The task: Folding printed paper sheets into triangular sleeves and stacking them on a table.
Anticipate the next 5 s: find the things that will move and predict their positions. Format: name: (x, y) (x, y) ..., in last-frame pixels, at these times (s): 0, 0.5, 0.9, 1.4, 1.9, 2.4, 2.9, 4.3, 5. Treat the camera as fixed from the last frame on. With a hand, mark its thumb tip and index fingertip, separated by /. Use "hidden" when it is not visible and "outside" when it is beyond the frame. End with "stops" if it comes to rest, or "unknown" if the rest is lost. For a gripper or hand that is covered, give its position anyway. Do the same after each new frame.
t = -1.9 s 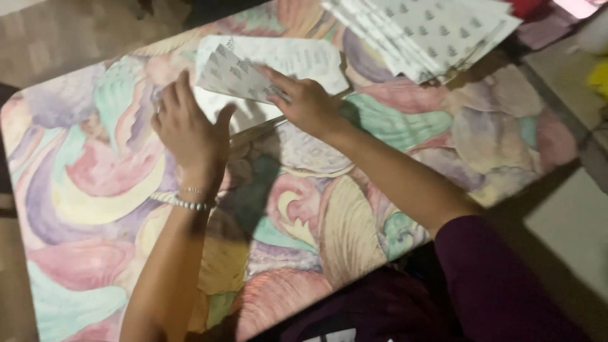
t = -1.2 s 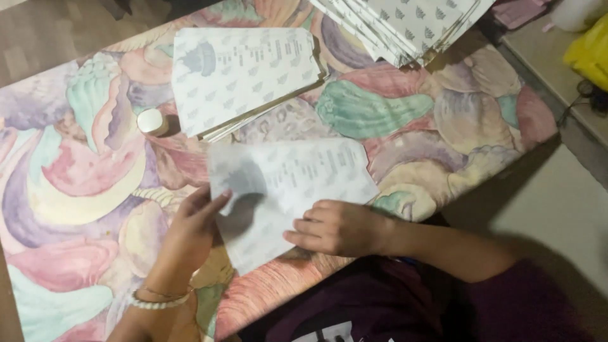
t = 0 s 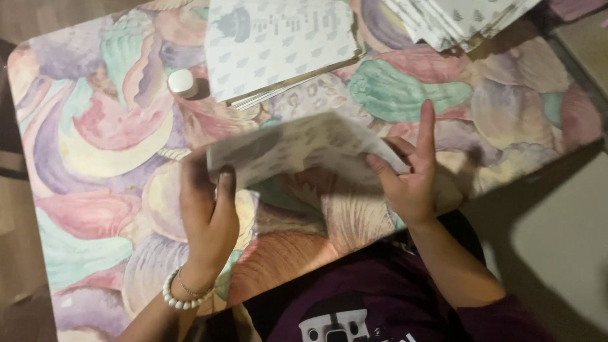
white printed paper sheet: (304, 150) (306, 165) (304, 151) (302, 168) (308, 140) (316, 162) (300, 140) (284, 136) (272, 139)
left hand: (223, 173)/(217, 153) (219, 178)/(221, 145) (228, 169)/(232, 151) (222, 173)/(216, 138) (229, 162)/(233, 148) (224, 170)/(229, 160) (212, 162)/(215, 163) (210, 163)/(216, 147) (210, 166)/(217, 161)
right hand: (366, 156)/(436, 104) (378, 152)/(433, 94) (369, 150)/(420, 91) (364, 153)/(418, 93) (374, 154)/(421, 94) (383, 147)/(424, 99) (374, 152)/(410, 97) (370, 120)/(407, 68) (295, 109)/(302, 106)

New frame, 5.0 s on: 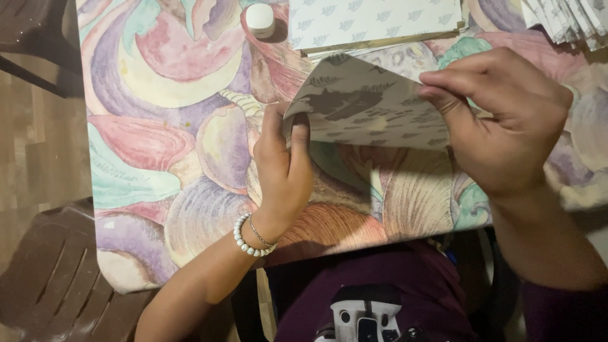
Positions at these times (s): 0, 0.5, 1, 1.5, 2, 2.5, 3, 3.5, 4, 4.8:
white printed paper sheet: (375, 106) (386, 182) (370, 164) (369, 164) (371, 165) (372, 166) (370, 167) (368, 166) (370, 166) (375, 168)
left hand: (297, 122)/(302, 118) (301, 171)/(298, 163) (300, 111)/(310, 111) (304, 115)/(315, 107) (299, 121)/(313, 111) (299, 128)/(303, 123) (304, 129)/(300, 134) (302, 131)/(298, 132) (308, 144)/(331, 104) (308, 151)/(337, 115)
right hand: (414, 77)/(427, 75) (388, 103)/(382, 103) (348, 107)/(353, 106) (348, 110)/(351, 109) (349, 110)/(351, 109) (373, 119)/(352, 114) (377, 118)/(336, 111) (378, 117)/(330, 113) (373, 125)/(351, 125) (422, 123)/(367, 112)

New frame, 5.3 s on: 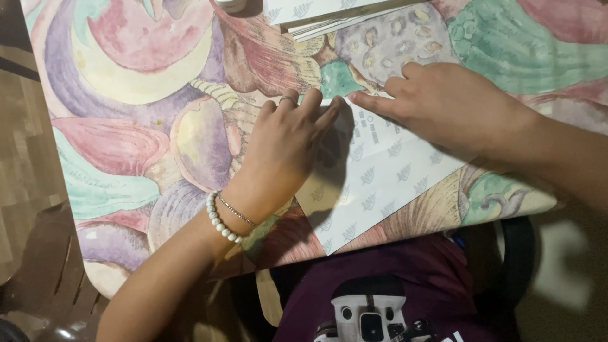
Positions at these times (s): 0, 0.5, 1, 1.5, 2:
left hand: (308, 133)/(341, 97) (327, 121)/(356, 91) (337, 138)/(370, 93) (355, 127)/(379, 91) (359, 123)/(377, 93)
right hand: (425, 107)/(351, 93) (452, 100)/(408, 86) (453, 96)/(429, 84) (465, 104)/(430, 90) (461, 103)/(406, 94)

